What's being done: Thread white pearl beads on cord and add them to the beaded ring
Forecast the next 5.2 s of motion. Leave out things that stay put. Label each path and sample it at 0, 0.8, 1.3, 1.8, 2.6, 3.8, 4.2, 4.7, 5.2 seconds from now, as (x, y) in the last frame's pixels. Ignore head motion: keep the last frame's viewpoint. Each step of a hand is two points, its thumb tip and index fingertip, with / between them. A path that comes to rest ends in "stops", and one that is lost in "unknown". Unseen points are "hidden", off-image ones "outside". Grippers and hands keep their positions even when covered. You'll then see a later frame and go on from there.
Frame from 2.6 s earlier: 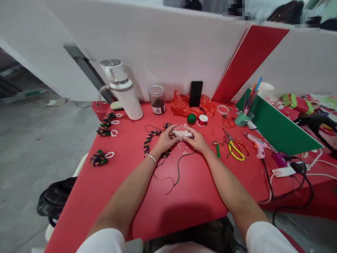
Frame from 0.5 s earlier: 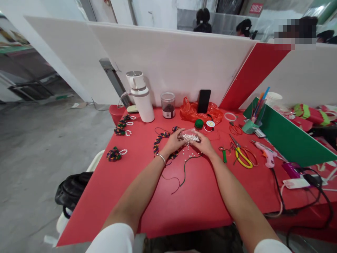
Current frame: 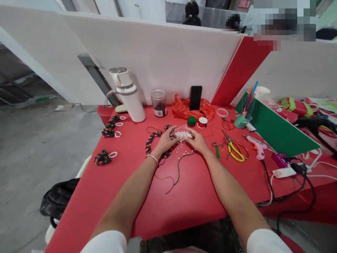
clear bag of white pearl beads: (182, 134) (183, 134) (183, 133) (182, 133) (174, 122) stops
left hand: (179, 140)/(177, 127) (180, 139)/(178, 127) (180, 138)/(176, 126) (178, 136)/(179, 132) (178, 134)/(171, 121) (179, 134)/(177, 133) (178, 137)/(176, 135) (174, 136)/(175, 136) (172, 135)/(173, 137)
right hand: (184, 137)/(183, 128) (183, 138)/(183, 128) (184, 137)/(185, 126) (189, 130)/(186, 129) (192, 130)/(190, 124) (190, 131)/(187, 131) stops

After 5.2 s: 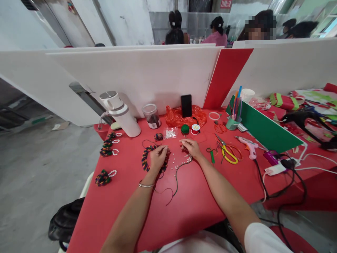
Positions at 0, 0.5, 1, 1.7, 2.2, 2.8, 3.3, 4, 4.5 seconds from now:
thin red beading cord: (181, 141) (188, 135) (193, 148) (195, 146) (190, 153) (183, 164) (182, 165) (187, 152) (183, 153)
left hand: (167, 147)/(168, 147) (166, 146)/(167, 147) (165, 152)/(167, 152) (168, 157)/(170, 158) (167, 157)/(168, 157) (182, 166)/(184, 166) (182, 165)/(183, 168) (174, 153)/(174, 153) (181, 152)/(180, 153)
right hand: (182, 141)/(179, 142) (191, 135)/(187, 136) (192, 149)/(191, 148) (196, 146)/(196, 145) unknown

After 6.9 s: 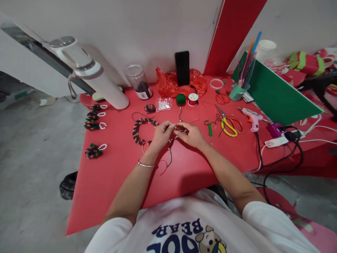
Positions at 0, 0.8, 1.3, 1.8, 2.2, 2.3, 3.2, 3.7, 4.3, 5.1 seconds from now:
thin red beading cord: (175, 126) (186, 120) (187, 118) (182, 120) (181, 121) (181, 121) (183, 123) (186, 122) (197, 125) (187, 121)
left hand: (177, 125)/(173, 131) (177, 110)/(180, 110) (183, 110)/(182, 111) (180, 121)/(176, 120) (179, 123)/(176, 121) (179, 123)/(176, 122) (183, 126)/(179, 125) (185, 123)/(181, 127) (186, 127)/(184, 131) (180, 121)/(180, 121)
right hand: (175, 131)/(174, 128) (187, 121)/(184, 120) (190, 119)/(187, 120) (184, 123)/(183, 126) (183, 124)/(183, 127) (183, 124)/(183, 127) (183, 125)/(183, 129) (189, 125)/(186, 124) (197, 127)/(196, 124) (188, 122)/(185, 122)

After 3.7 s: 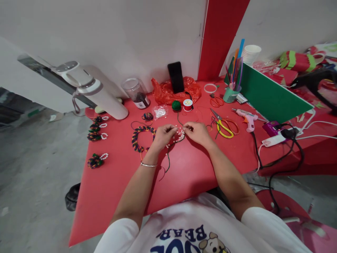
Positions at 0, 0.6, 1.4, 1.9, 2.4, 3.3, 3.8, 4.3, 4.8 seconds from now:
thin red beading cord: (181, 126) (193, 129) (182, 126) (179, 123) (179, 123) (181, 124) stops
left hand: (180, 128)/(176, 132) (182, 132)/(179, 135) (177, 126)/(176, 127) (177, 123)/(174, 122) (176, 123)/(173, 121) (181, 124)/(177, 122) (182, 126)/(179, 126) (182, 125)/(179, 126) (178, 124)/(176, 122)
right hand: (184, 130)/(181, 128) (192, 131)/(191, 128) (183, 126)/(181, 127) (182, 124)/(180, 125) (181, 125)/(180, 126) (182, 126)/(180, 127) (182, 127)/(178, 124) (186, 128)/(182, 125) (183, 127)/(181, 128)

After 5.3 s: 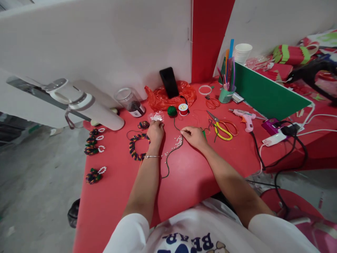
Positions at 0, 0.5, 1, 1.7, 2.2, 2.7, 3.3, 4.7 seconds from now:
thin red beading cord: (181, 131) (178, 127) (178, 129) (178, 130) (179, 130) (179, 130) (178, 132) (172, 137)
left hand: (164, 124)/(164, 125) (176, 127)/(174, 128) (177, 127)/(176, 128) (178, 128)/(175, 130) (180, 126)/(176, 133) (179, 127)/(176, 132) (156, 149)/(156, 149) (170, 134)/(168, 134)
right hand: (182, 132)/(181, 134) (181, 129)/(180, 131) (180, 131)/(179, 133) (179, 132)/(178, 132) (182, 133)/(179, 132) (180, 132)/(178, 133) (181, 133)/(180, 134) (174, 138)/(176, 140)

